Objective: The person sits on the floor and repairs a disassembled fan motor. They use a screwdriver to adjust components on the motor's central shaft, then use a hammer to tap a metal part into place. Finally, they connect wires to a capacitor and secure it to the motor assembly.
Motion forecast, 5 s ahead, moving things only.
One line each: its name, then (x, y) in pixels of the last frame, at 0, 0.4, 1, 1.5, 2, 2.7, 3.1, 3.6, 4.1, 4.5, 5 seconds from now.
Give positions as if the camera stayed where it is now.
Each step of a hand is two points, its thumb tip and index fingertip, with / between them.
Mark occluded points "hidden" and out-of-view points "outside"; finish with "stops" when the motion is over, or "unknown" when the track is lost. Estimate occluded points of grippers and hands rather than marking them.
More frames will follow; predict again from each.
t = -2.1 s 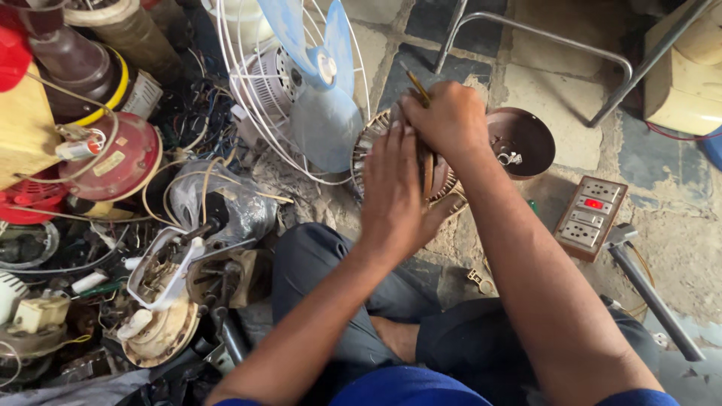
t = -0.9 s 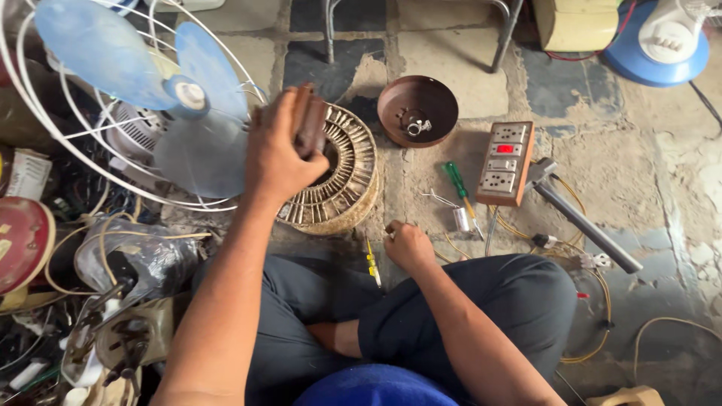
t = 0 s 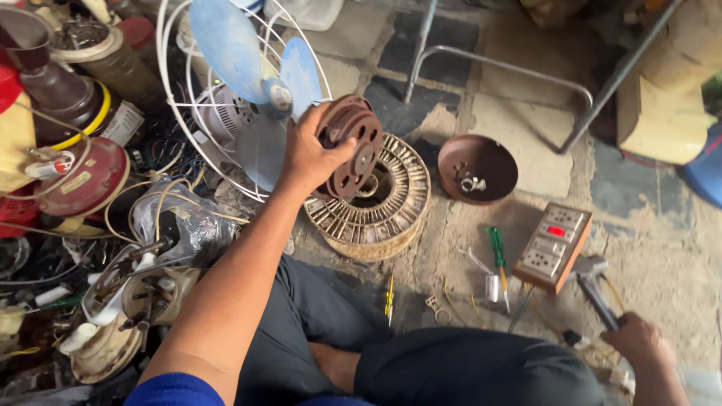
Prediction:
brown round fan motor: (352, 147) (348, 151) (348, 156) (344, 154) (343, 151) (340, 151) (339, 152) (340, 153) (378, 166) (367, 157) (369, 175)
steel hammer: (604, 307) (637, 299) (620, 268) (383, 228) (407, 226) (421, 225) (408, 223) (410, 224) (447, 282) (430, 283) (402, 300)
left hand: (352, 141)/(337, 105) (350, 143)/(335, 108) (359, 132)/(336, 103) (355, 131)/(342, 110) (352, 130)/(340, 108) (346, 128)/(336, 113) (345, 128)/(335, 113) (343, 129)/(331, 111) (390, 178)/(382, 132) (390, 174)/(371, 130) (308, 160)/(314, 139)
right hand: (599, 327)/(617, 319) (631, 308)/(647, 306) (595, 254)/(600, 257) (378, 211)/(380, 219) (401, 204)/(404, 214) (411, 204)/(417, 209) (396, 201)/(405, 209) (401, 199)/(407, 210) (439, 261)/(443, 266) (440, 244)/(463, 236) (384, 149)/(421, 134)

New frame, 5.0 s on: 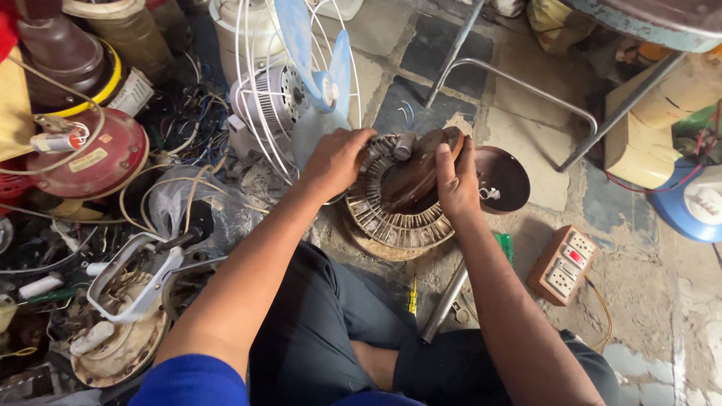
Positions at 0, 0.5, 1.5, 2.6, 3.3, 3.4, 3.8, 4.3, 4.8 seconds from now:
brown round fan motor: (422, 171) (418, 171) (416, 166) (417, 166) (416, 167) (417, 167) (418, 168) (417, 167) (435, 180)
capacitor with blue wires: (404, 147) (403, 146) (395, 140) (394, 147) (406, 138) (405, 140) (407, 138) (398, 141) (431, 157)
left hand: (358, 150)/(369, 129) (371, 145)/(389, 133) (378, 117)/(371, 122) (382, 138)/(385, 133) (384, 138)/(379, 134) (383, 139)/(379, 134) (384, 137)/(380, 134) (389, 128)/(372, 139) (357, 142)/(354, 158)
right hand: (446, 148)/(471, 136) (440, 149)/(468, 136) (436, 147)/(467, 137) (437, 147)/(467, 136) (437, 148)/(467, 137) (436, 148)/(467, 137) (438, 147)/(465, 132) (439, 148)/(467, 135) (474, 174)/(471, 158)

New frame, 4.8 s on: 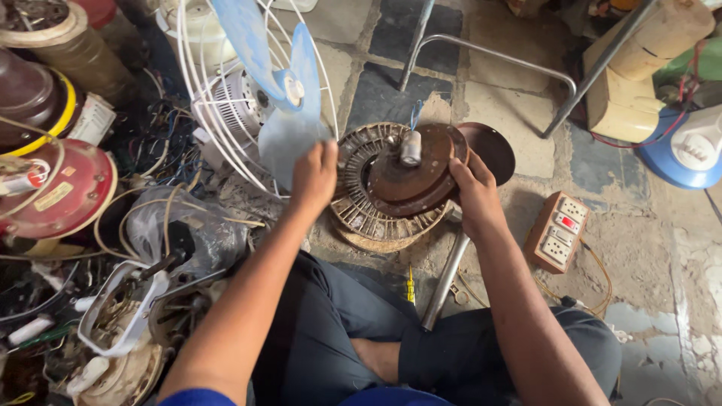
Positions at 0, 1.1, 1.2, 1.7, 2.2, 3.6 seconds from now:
brown round fan motor: (417, 170) (389, 187) (392, 186) (400, 179) (402, 178) (394, 186)
capacitor with blue wires: (411, 148) (378, 183) (386, 182) (398, 177) (403, 171) (379, 171)
left hand: (335, 142)/(335, 159) (351, 214)/(342, 201) (345, 194)/(339, 180) (386, 200)/(374, 175) (401, 191)/(383, 170) (384, 185)/(356, 148)
right hand: (456, 160)/(451, 144) (438, 182)/(425, 172) (440, 193)/(435, 184) (438, 189)/(455, 161) (451, 168)/(454, 167) (409, 174)/(395, 146)

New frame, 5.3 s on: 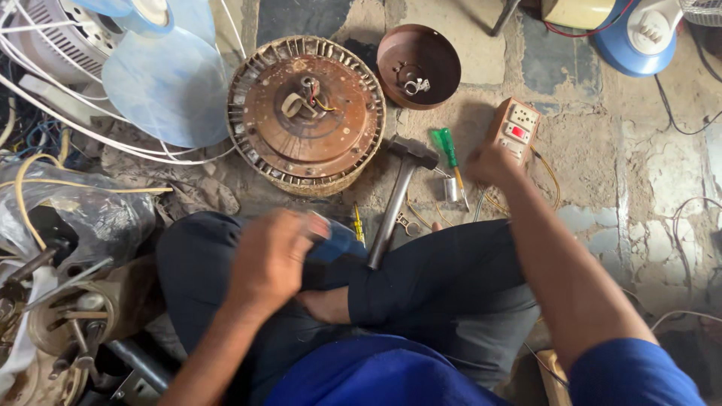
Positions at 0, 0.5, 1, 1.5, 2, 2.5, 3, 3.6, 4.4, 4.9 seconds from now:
capacitor with white wires: (451, 189) (469, 197) (294, 46) (277, 28) (301, 125) (295, 119) (280, 108) (281, 107) (273, 101) (273, 104)
left hand: (305, 240)/(301, 222) (322, 214)/(316, 204) (282, 126)/(265, 110) (274, 119)/(256, 97) (277, 121)/(273, 104) (275, 120)/(274, 106) (284, 126)/(278, 105) (277, 104)/(264, 82) (286, 156)/(289, 143) (293, 140)/(288, 132)
right hand: (478, 176)/(481, 165) (453, 181)/(462, 173) (307, 41)/(310, 14) (290, 19)/(288, 1) (314, 159)/(314, 134) (316, 152)/(301, 132) (315, 134)/(302, 116) (321, 154)/(324, 154) (318, 133)/(326, 139) (331, 123)/(336, 122)

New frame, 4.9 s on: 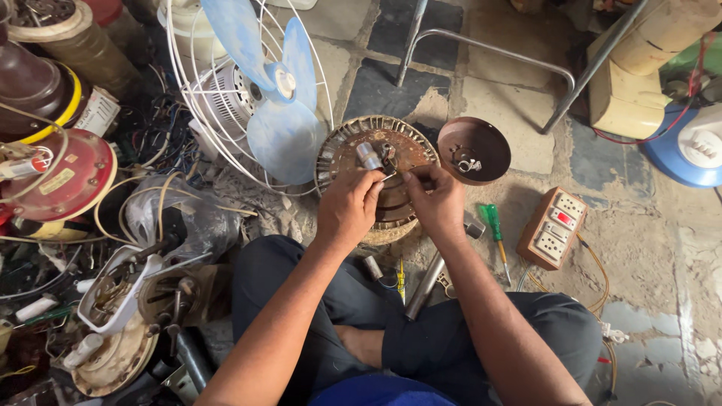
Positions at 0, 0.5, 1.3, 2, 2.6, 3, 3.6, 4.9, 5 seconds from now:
left hand: (382, 184)/(379, 178) (380, 183)/(381, 176) (380, 191)/(393, 174) (380, 192)/(393, 176) (383, 190)/(396, 175) (376, 193)/(394, 173) (377, 191)/(394, 173) (372, 189)/(386, 172) (368, 175)/(375, 164)

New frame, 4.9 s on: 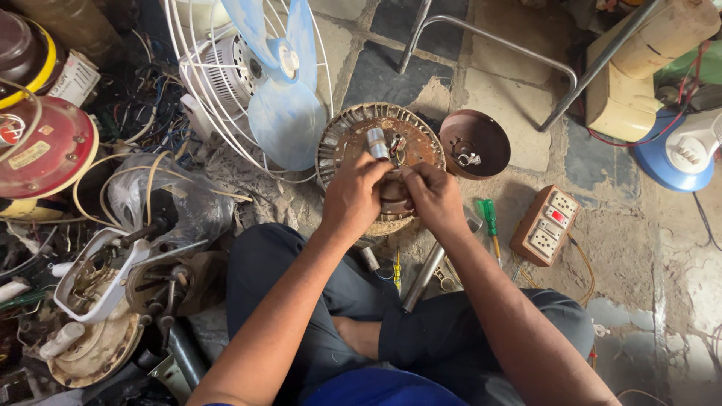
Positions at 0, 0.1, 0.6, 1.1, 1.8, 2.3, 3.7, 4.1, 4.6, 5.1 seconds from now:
left hand: (372, 182)/(387, 165) (369, 167)/(377, 156) (360, 180)/(359, 173) (359, 149)/(355, 141) (389, 172)/(387, 159) (383, 179)/(384, 166) (378, 181)/(389, 165) stops
right hand: (408, 175)/(404, 182) (416, 169)/(414, 170) (403, 175)/(408, 172) (407, 170)/(410, 171) (402, 177)/(406, 171) (405, 172)/(408, 161) (409, 167)/(409, 169) (408, 174)/(417, 164) (408, 168)/(404, 172) (404, 177)/(407, 172)

